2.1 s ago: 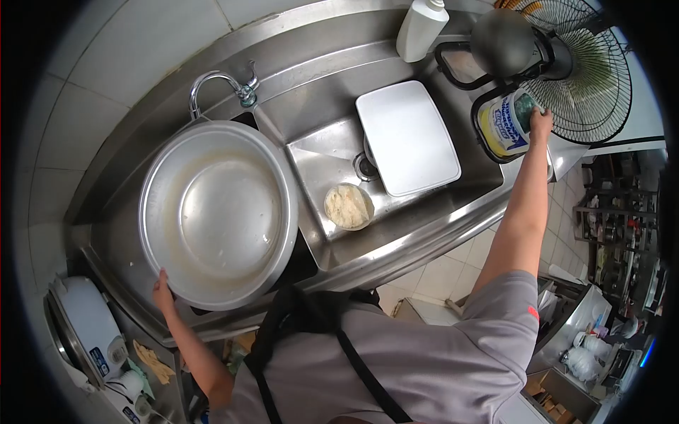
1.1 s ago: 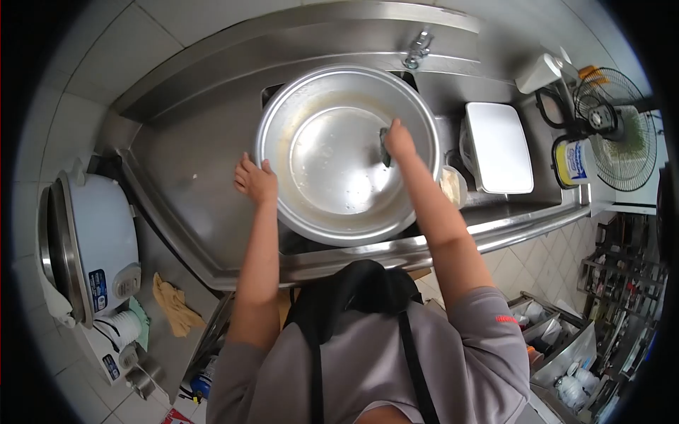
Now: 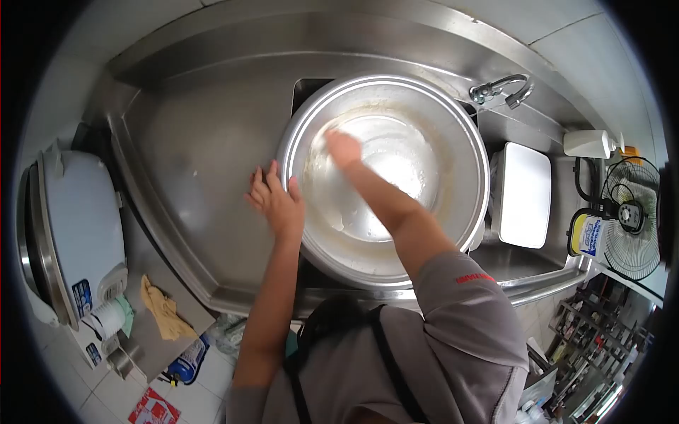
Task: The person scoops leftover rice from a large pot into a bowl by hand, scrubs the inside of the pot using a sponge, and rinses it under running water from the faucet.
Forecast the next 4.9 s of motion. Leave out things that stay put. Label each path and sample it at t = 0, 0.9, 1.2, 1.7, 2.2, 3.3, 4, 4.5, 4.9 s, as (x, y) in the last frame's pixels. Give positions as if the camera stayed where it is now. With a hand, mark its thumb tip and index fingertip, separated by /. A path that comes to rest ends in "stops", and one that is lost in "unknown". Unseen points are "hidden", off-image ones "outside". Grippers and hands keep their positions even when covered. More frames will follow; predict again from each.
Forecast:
large metal pot: (384, 180) (377, 184) (374, 186) (380, 187) (382, 188) (372, 188) (376, 194) (381, 193) (380, 188)
green sponge: (333, 137) (338, 205) (333, 170) (381, 172) (362, 204) (352, 122) (330, 234) (316, 209) (422, 122)
left hand: (293, 180)/(274, 165) (287, 178)/(268, 163) (287, 178)/(269, 164) (288, 178)/(270, 163) (288, 177)/(270, 163) (288, 177)/(268, 163) (289, 174)/(255, 165) (291, 174)/(259, 162) (290, 173)/(277, 158)
right hand: (340, 143)/(338, 143) (334, 202)/(333, 200) (338, 174)/(338, 173) (387, 183)/(381, 176) (375, 199)/(366, 193) (353, 135)/(354, 133) (329, 234)/(338, 233) (325, 227)/(326, 211) (413, 137)/(413, 135)

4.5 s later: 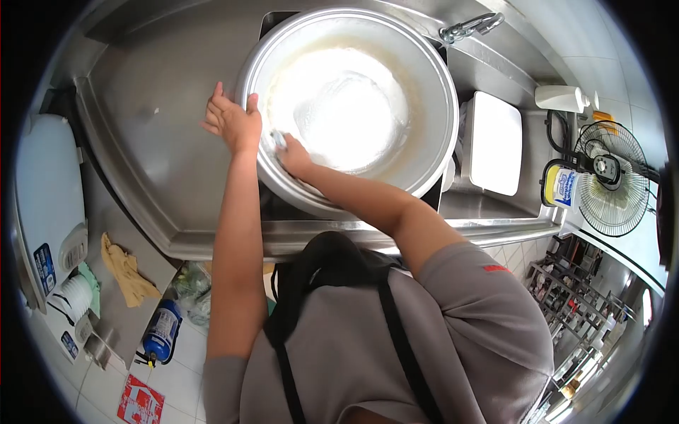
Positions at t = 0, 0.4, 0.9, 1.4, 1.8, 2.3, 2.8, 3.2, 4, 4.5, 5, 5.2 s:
green sponge: (280, 142) (390, 59) (299, 160) (365, 156) (355, 34) (397, 154) (357, 167) (290, 143) (300, 56) (385, 43) (370, 49) (410, 124)
left hand: (255, 97)/(223, 85) (254, 95)/(242, 80) (253, 97)/(241, 81) (253, 96)/(241, 81) (249, 91)/(241, 82) (254, 90)/(242, 76) (252, 87)/(239, 73) (250, 80)/(237, 66) (253, 81)/(244, 66) (254, 83)/(245, 66) (251, 77)/(241, 62) (257, 79)/(248, 64)
right hand: (289, 160)/(290, 145) (381, 72)/(380, 71) (305, 152)/(305, 152) (368, 159)/(361, 155) (322, 36)/(331, 32) (391, 163)/(379, 152) (354, 163)/(351, 155) (282, 144)/(283, 137) (293, 87)/(296, 77) (392, 64)/(388, 60) (373, 64)/(370, 60) (400, 121)/(401, 118)

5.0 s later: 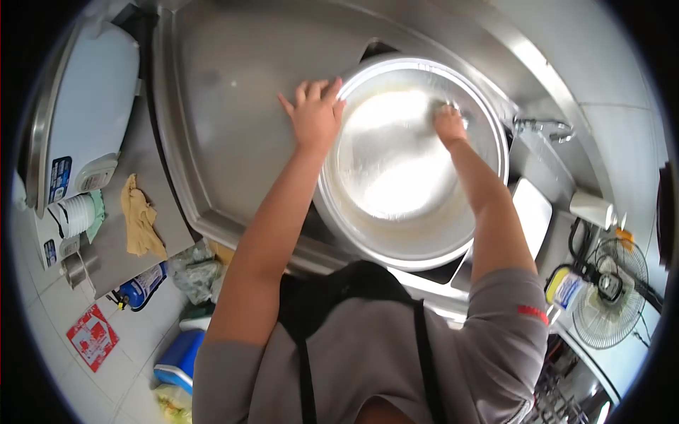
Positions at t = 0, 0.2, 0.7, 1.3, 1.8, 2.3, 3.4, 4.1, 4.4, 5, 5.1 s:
large metal pot: (412, 161) (414, 163) (416, 160) (414, 158) (416, 157) (421, 161) (418, 168) (417, 177) (417, 176) (418, 172) (418, 171)
green sponge: (448, 110) (456, 192) (459, 146) (452, 190) (458, 126) (404, 100) (482, 163) (440, 222) (364, 225) (353, 186) (354, 141)
left hand: (342, 98)/(339, 80) (346, 103)/(344, 85) (347, 102)/(344, 84) (347, 103)/(344, 85) (348, 103)/(346, 85) (347, 103)/(347, 86) (347, 101)/(352, 80) stops
right hand: (445, 125)/(444, 120) (448, 186)/(450, 183) (452, 155)/(452, 156) (454, 183)/(455, 183) (445, 137)/(444, 132) (399, 112)/(399, 112) (467, 189)/(460, 175) (435, 233)/(432, 219) (366, 220)/(371, 203) (361, 199)/(348, 192) (361, 151)/(349, 141)

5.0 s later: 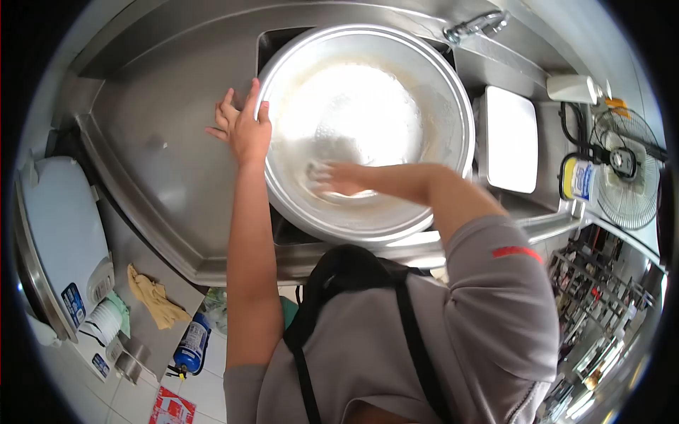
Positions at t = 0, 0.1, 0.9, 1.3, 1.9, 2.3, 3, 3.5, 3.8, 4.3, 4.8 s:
green sponge: (317, 174) (298, 133) (373, 156) (339, 144) (379, 82) (383, 82) (366, 93) (369, 77) (362, 116) (354, 190) (363, 128)
right hand: (332, 182)/(316, 182) (309, 139)/(293, 135) (387, 163)/(364, 159) (354, 148)/(336, 137) (379, 89)/(377, 88) (379, 84)/(380, 85) (367, 94)/(368, 90) (368, 84)/(364, 78) (363, 116)/(367, 103) (360, 188)/(346, 182) (369, 118)/(369, 115)

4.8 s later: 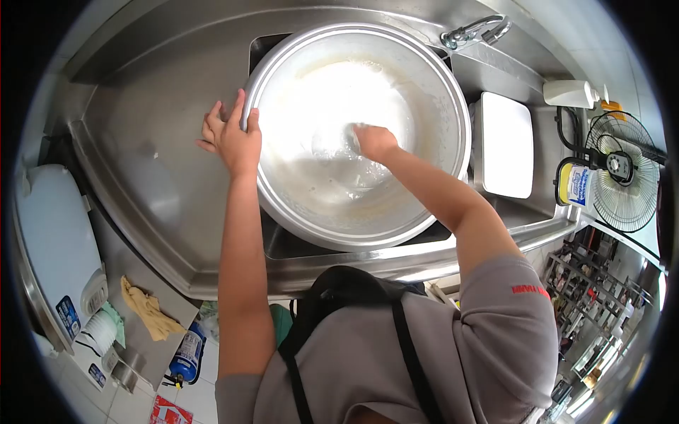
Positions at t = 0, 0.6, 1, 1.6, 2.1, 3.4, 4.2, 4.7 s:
green sponge: (358, 137) (374, 90) (375, 87) (363, 133) (367, 108) (285, 151) (339, 76) (362, 103)
right hand: (364, 127)/(363, 123) (372, 97)/(371, 97) (372, 94)/(367, 85) (369, 125)/(365, 120) (372, 109)/(370, 111) (294, 150)/(295, 148) (342, 80)/(341, 80) (361, 113)/(356, 105)

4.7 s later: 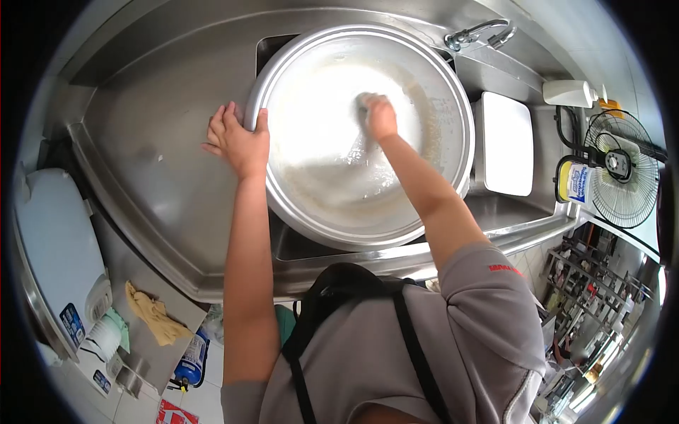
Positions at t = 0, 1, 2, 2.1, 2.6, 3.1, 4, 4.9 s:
green sponge: (367, 104) (367, 139) (365, 78) (322, 105) (291, 125) (317, 186) (396, 192) (386, 180)
right hand: (367, 114)/(361, 106) (370, 136)/(370, 128) (353, 85)/(352, 81) (321, 115)/(319, 113) (299, 134)/(300, 131) (322, 183)/(324, 184) (394, 191)/(384, 181) (383, 189)/(377, 183)

